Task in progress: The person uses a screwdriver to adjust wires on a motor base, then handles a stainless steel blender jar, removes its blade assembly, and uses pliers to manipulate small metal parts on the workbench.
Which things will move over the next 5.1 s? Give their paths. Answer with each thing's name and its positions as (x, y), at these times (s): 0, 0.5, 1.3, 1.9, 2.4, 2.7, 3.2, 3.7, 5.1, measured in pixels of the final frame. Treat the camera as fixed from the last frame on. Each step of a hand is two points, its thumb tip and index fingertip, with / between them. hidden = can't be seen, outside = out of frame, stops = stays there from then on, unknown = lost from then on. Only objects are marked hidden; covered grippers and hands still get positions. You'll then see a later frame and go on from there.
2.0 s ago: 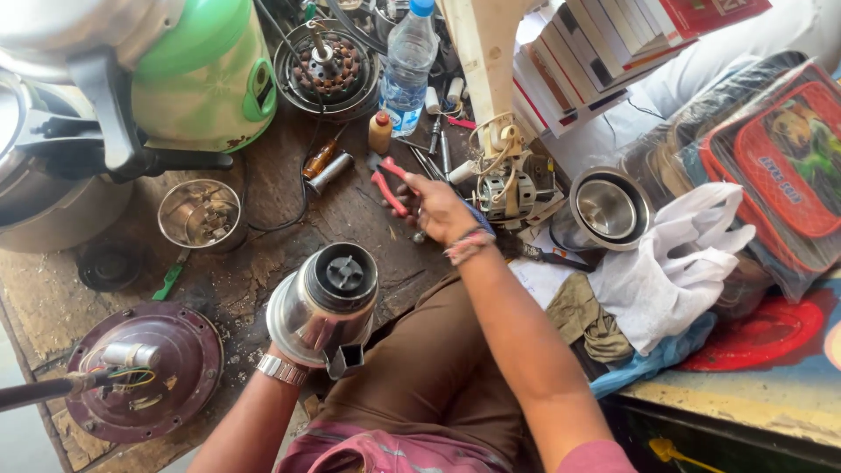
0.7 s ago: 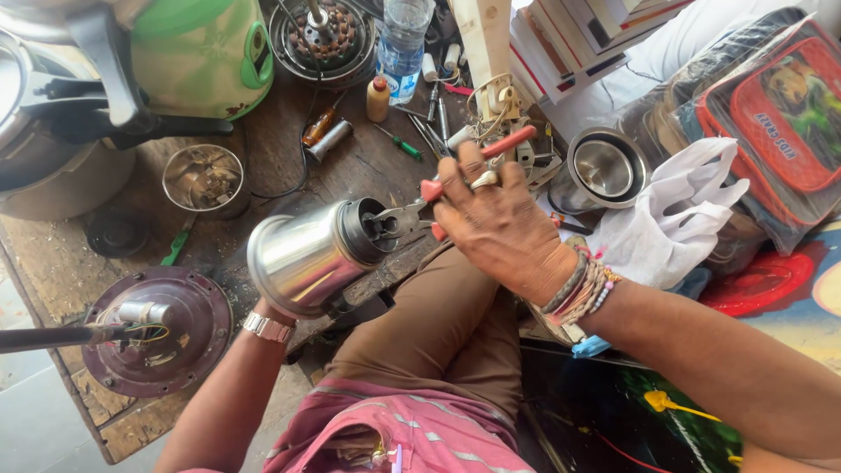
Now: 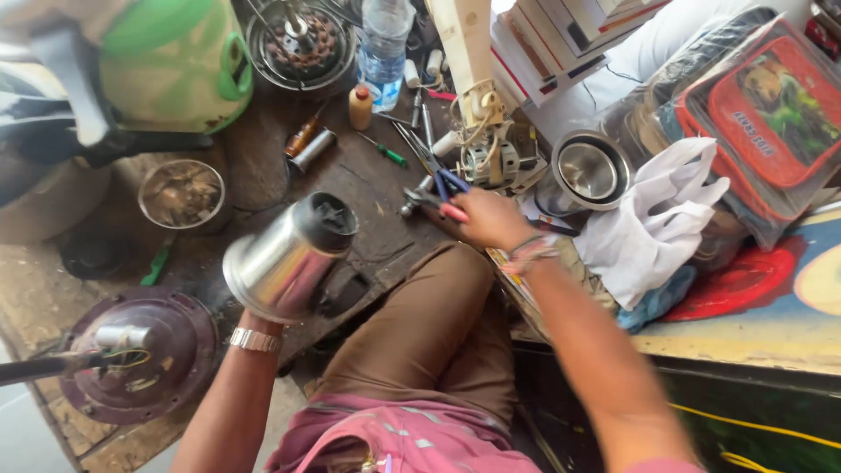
red-handled pliers: (444, 205) (416, 201) stops
steel blender jar with black base: (289, 259) (303, 260) stops
small round blender coupler: (334, 218) (336, 221) (340, 230) (336, 231) (333, 228) (332, 225) (343, 225) (375, 204) (365, 183)
left hand: (315, 255)/(311, 220) (327, 244)/(321, 212) (331, 254)/(333, 225) (315, 237)/(325, 222) (308, 231)/(321, 220) (307, 228)/(320, 221) (323, 247)/(326, 226) (324, 254)/(325, 226) (313, 240)/(320, 222)
right hand: (450, 217)/(458, 213) (363, 221)/(365, 194) (351, 263)/(373, 242) (345, 262)/(351, 219) (346, 262)/(365, 224) (344, 259)/(367, 220) (343, 240)/(353, 222) (382, 203)/(380, 207) (386, 179)/(387, 165)

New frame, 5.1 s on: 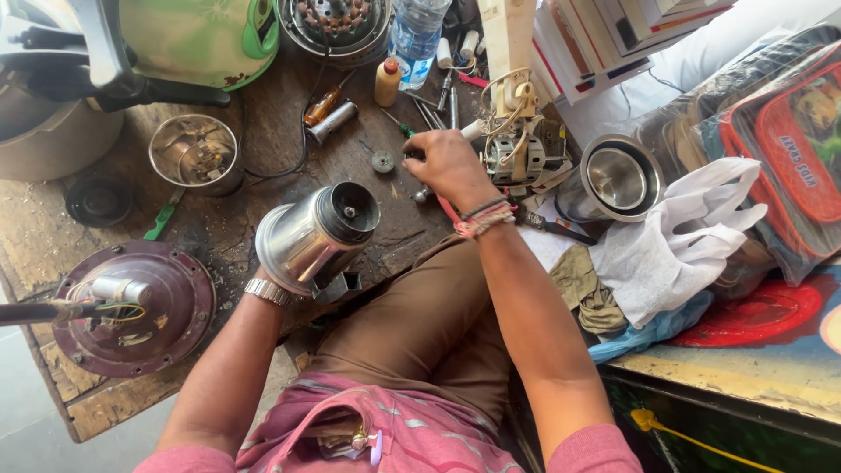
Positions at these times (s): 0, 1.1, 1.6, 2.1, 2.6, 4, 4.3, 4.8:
steel blender jar with black base: (314, 239) (318, 242) (355, 183) (307, 147) (310, 111) stops
dirty beige rag: hidden hidden (287, 246) (309, 271) (335, 242) (296, 262) stops
metal blender blade assembly: hidden hidden hidden (324, 254) (357, 227) (369, 217) (355, 238) (355, 238)
left hand: (324, 216)/(334, 199) (337, 244)/(340, 204) (305, 231)/(305, 205) (327, 269)/(323, 257) (361, 246)/(355, 233) (296, 214)/(278, 213) (266, 209)/(254, 202) (265, 207)/(252, 199)
right hand: (406, 163)/(409, 148) (339, 247)/(379, 170) (401, 185)/(449, 135) (300, 181)/(316, 117) (376, 212)/(374, 198) (379, 213)/(382, 206) (385, 192)/(387, 190) (384, 190)/(391, 183)

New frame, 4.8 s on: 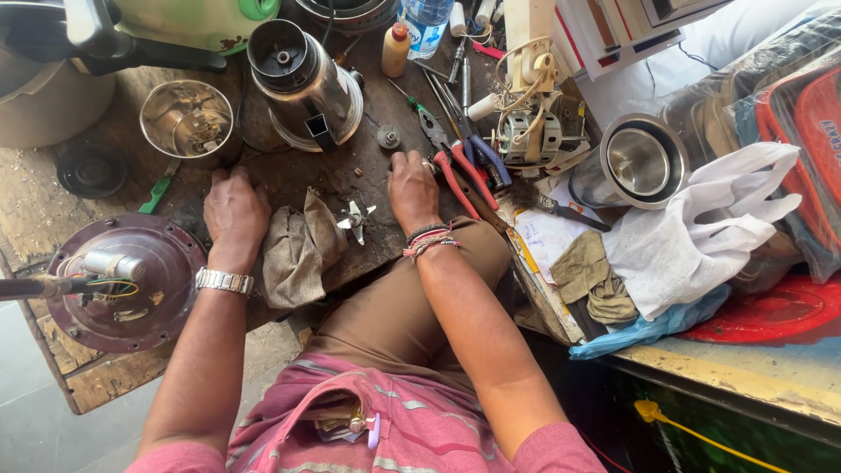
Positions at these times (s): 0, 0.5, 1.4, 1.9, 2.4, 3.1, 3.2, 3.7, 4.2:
small metal washers and nuts: (357, 172) (357, 172) (382, 156) (402, 151) (404, 152) (400, 129) (400, 125) (397, 107) (397, 107)
left hand: (264, 188)/(250, 179) (325, 179)/(322, 175) (360, 164)/(368, 150) (362, 161)/(361, 164) (357, 177)/(351, 163) (341, 189)/(330, 182) (341, 189)/(331, 183) (329, 191)/(324, 182) (323, 183)/(318, 178)
right hand: (388, 172)/(395, 165) (371, 166)/(377, 158) (410, 148)/(388, 147) (448, 133)/(404, 141) (423, 136)/(402, 144) (390, 102)/(388, 105) (390, 104)/(388, 108) (374, 197)/(377, 187) (366, 211)/(371, 198)

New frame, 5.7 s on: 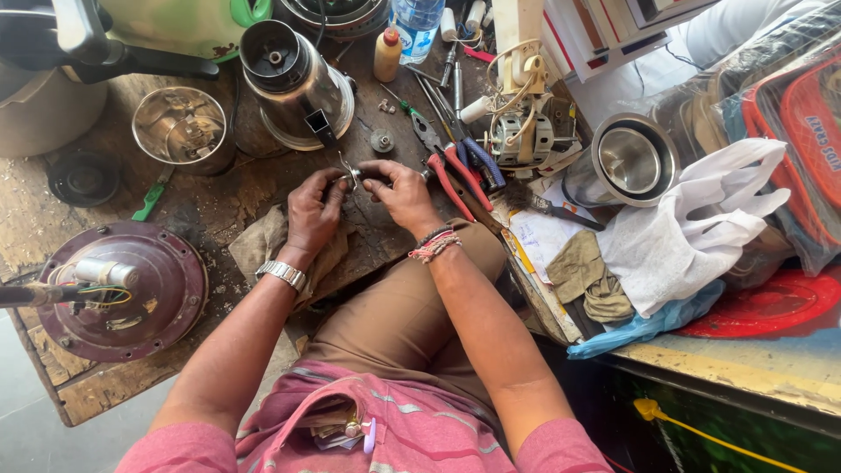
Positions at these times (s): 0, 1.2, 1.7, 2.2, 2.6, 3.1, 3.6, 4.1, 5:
red-handled pliers: (444, 159) (444, 159) (444, 159) (444, 159) (444, 159) (444, 159) (444, 159) (446, 159) (397, 191)
metal blender blade assembly: (352, 176) (359, 175) (355, 178) (356, 179) (354, 176) (367, 181) (364, 178) (356, 175) (358, 151)
left hand: (346, 183)/(342, 174) (351, 186)/(349, 176) (346, 175)/(340, 192) (347, 173)/(343, 195) (344, 171)/(344, 195) (358, 183)/(352, 185) (358, 186)/(352, 189) (350, 182)/(345, 189) (353, 156)/(352, 161)
right hand: (366, 183)/(363, 167) (373, 174)/(371, 171) (367, 179)/(364, 176) (366, 174)/(368, 183) (367, 176)/(363, 172) (376, 168)/(375, 175) (374, 169)/(373, 177) (443, 191)/(460, 172) (395, 230)/(389, 210)

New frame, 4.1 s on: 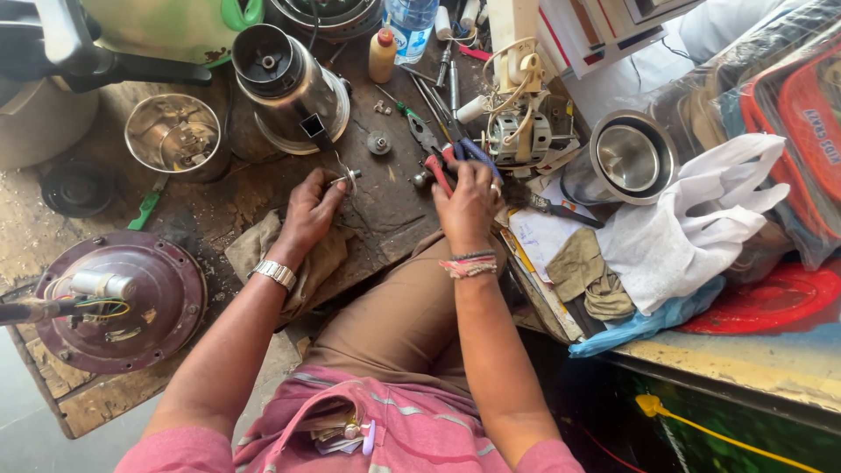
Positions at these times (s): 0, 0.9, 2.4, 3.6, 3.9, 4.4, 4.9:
red-handled pliers: (438, 156) (389, 191) (380, 191) (382, 193) (383, 193) (382, 193) (419, 176)
metal blender blade assembly: (347, 176) (347, 152) (344, 141) (348, 140) (350, 138) (347, 135) (341, 145)
left hand: (341, 183)/(336, 191) (342, 157)/(342, 162) (336, 134)/(328, 167) (349, 124)/(340, 135) (345, 108)/(336, 131) (334, 103)/(345, 129) (330, 132)/(336, 145)
right hand: (436, 189)/(452, 169) (388, 230)/(382, 210) (382, 236)/(370, 215) (377, 234)/(367, 210) (381, 236)/(369, 201) (382, 233)/(367, 207) (399, 213)/(394, 176)

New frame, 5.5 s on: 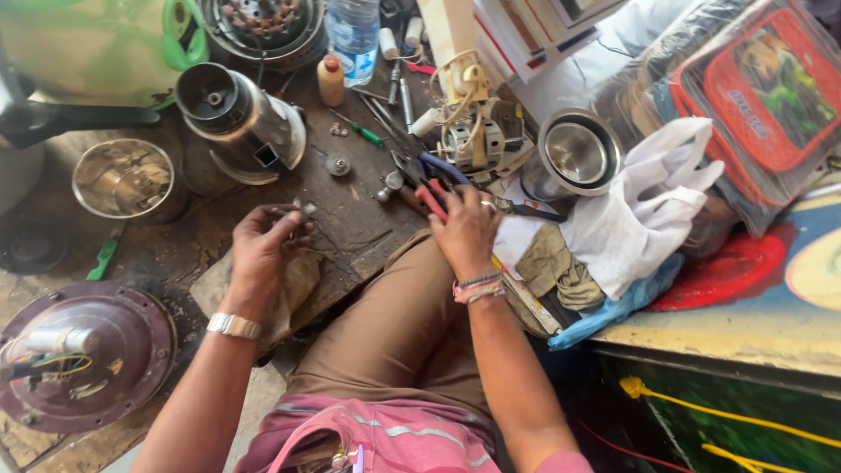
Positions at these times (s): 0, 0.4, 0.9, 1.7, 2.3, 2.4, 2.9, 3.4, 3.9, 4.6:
metal blender blade assembly: (301, 212) (300, 225) (320, 219) (319, 217) (315, 212) (317, 214) (312, 203) stops
left hand: (293, 216)/(290, 212) (312, 229)/(306, 205) (305, 228)/(310, 207) (311, 220)/(314, 217) (311, 222)/(310, 210) (312, 224)/(313, 209) (310, 211)/(312, 208) stops
right hand: (432, 218)/(444, 195) (305, 233)/(305, 212) (333, 210)/(335, 209) (328, 217)/(327, 209) (333, 213)/(331, 203) (332, 213)/(330, 203) (408, 165)/(421, 128) (409, 140)/(408, 100) (511, 208)/(500, 182) (467, 160)/(529, 140)

